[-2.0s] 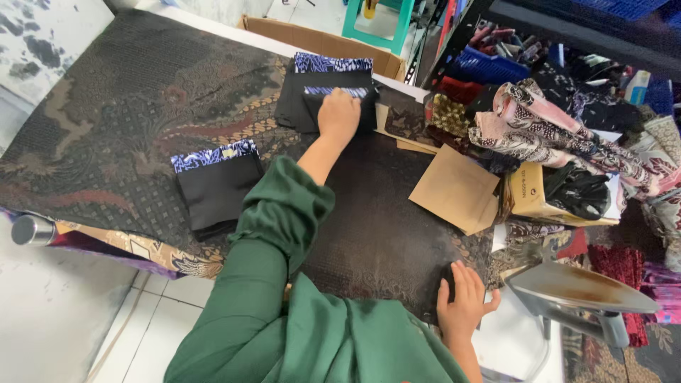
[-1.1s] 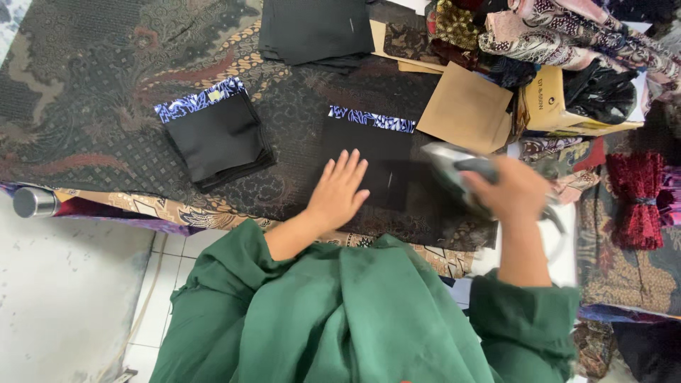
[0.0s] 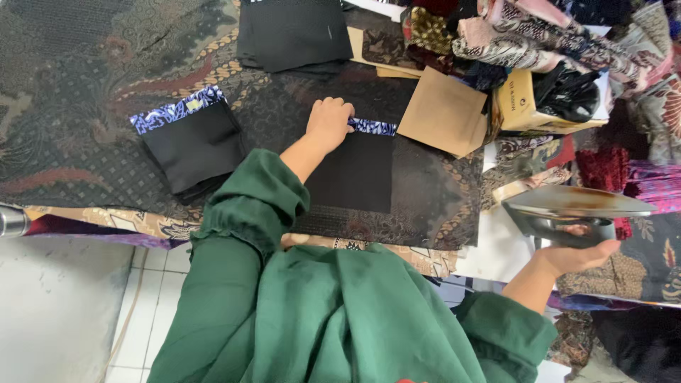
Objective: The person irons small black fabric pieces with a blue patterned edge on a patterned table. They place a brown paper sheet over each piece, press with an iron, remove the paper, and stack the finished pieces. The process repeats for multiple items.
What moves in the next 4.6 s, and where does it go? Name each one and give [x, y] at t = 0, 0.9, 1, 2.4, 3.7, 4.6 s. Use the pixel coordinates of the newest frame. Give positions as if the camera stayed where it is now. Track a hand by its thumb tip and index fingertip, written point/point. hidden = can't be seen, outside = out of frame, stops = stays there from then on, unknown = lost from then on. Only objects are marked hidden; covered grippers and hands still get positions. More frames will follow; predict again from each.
square brown paper template: [443, 112] [442, 102] [426, 94] [359, 167] [355, 173] [356, 172]
left hand: [351, 130]/[350, 117] [352, 225]/[353, 189] [353, 220]/[350, 186] [320, 122]/[317, 117] [324, 219]/[329, 181] [328, 212]/[331, 190]
right hand: [621, 245]/[599, 224] [449, 137]/[444, 115] [436, 143]/[429, 126] [401, 130]/[405, 129] [369, 215]/[368, 183] [383, 211]/[381, 191]

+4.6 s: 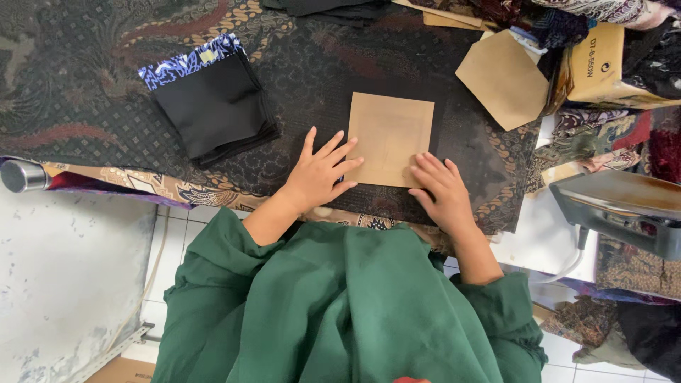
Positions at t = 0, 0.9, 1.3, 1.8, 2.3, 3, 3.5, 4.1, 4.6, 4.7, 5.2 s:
clothes iron: [623, 207] [623, 207] [623, 207] [623, 207] [623, 207] [623, 207] [652, 202] [460, 206] [457, 203] [456, 202] [451, 176]
left hand: [355, 184]/[361, 160] [358, 163]/[369, 140] [405, 173]/[411, 137] [406, 170]/[420, 140] [406, 172]/[420, 140] [408, 175]/[430, 154] [409, 174]/[429, 153] [407, 174]/[426, 154] [407, 175]/[424, 154] [407, 175]/[424, 153] [405, 176]/[413, 145]
right hand: [415, 188]/[417, 166] [423, 186]/[424, 180] [422, 190]/[424, 183] [439, 93]/[444, 88] [429, 165]/[441, 163] [403, 201]/[421, 176] [665, 226]/outside [454, 175]/[482, 169] [450, 176]/[474, 167] [449, 175]/[472, 169] [445, 148]/[470, 143]

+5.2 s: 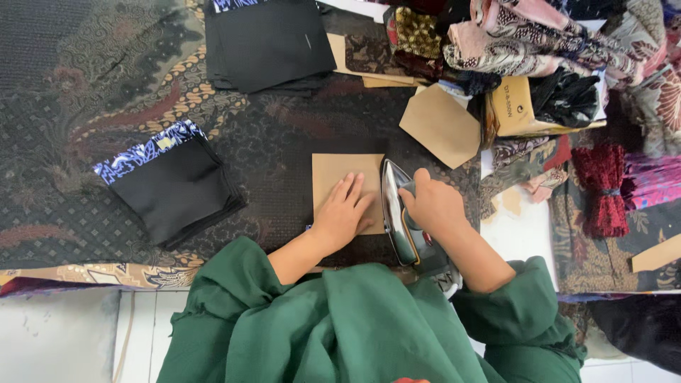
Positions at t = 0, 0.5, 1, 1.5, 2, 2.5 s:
clothes iron: [411, 216] [404, 191] [407, 211] [407, 213] [411, 230] [409, 186]
left hand: [370, 222]/[372, 193] [370, 223]/[367, 195] [368, 148]/[365, 132] [379, 144]/[376, 141] [376, 162]/[376, 160] [369, 179]/[374, 163]
right hand: [401, 192]/[422, 186] [391, 160]/[410, 150] [391, 179]/[411, 170] [389, 183]/[409, 172] [391, 200]/[412, 189] [396, 150]/[416, 139]

